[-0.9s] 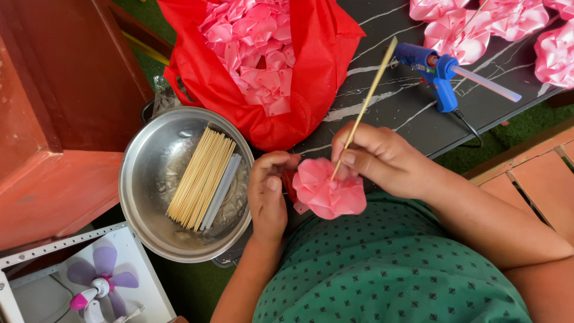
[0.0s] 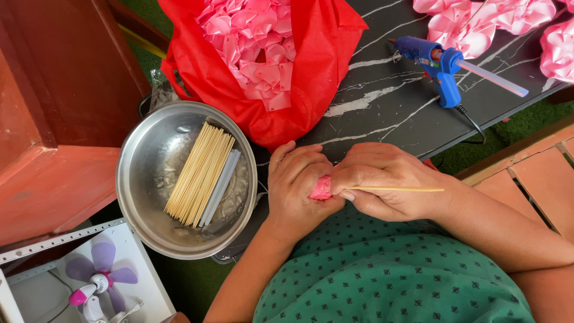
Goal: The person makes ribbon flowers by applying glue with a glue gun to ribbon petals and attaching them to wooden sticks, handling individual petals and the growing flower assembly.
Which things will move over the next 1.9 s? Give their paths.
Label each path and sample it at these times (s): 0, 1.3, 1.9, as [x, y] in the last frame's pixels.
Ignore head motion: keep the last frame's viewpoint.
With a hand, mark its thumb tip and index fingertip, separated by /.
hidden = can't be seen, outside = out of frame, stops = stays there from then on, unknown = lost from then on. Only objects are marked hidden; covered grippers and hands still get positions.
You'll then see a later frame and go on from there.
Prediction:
pink ribbon flower on a wooden stick: [323, 188] [338, 152] [379, 116]
left hand: [346, 181]/[333, 171] [332, 220]/[297, 138] [325, 175]/[325, 168]
right hand: [346, 189]/[324, 191] [361, 139]/[350, 139] [372, 79]/[365, 85]

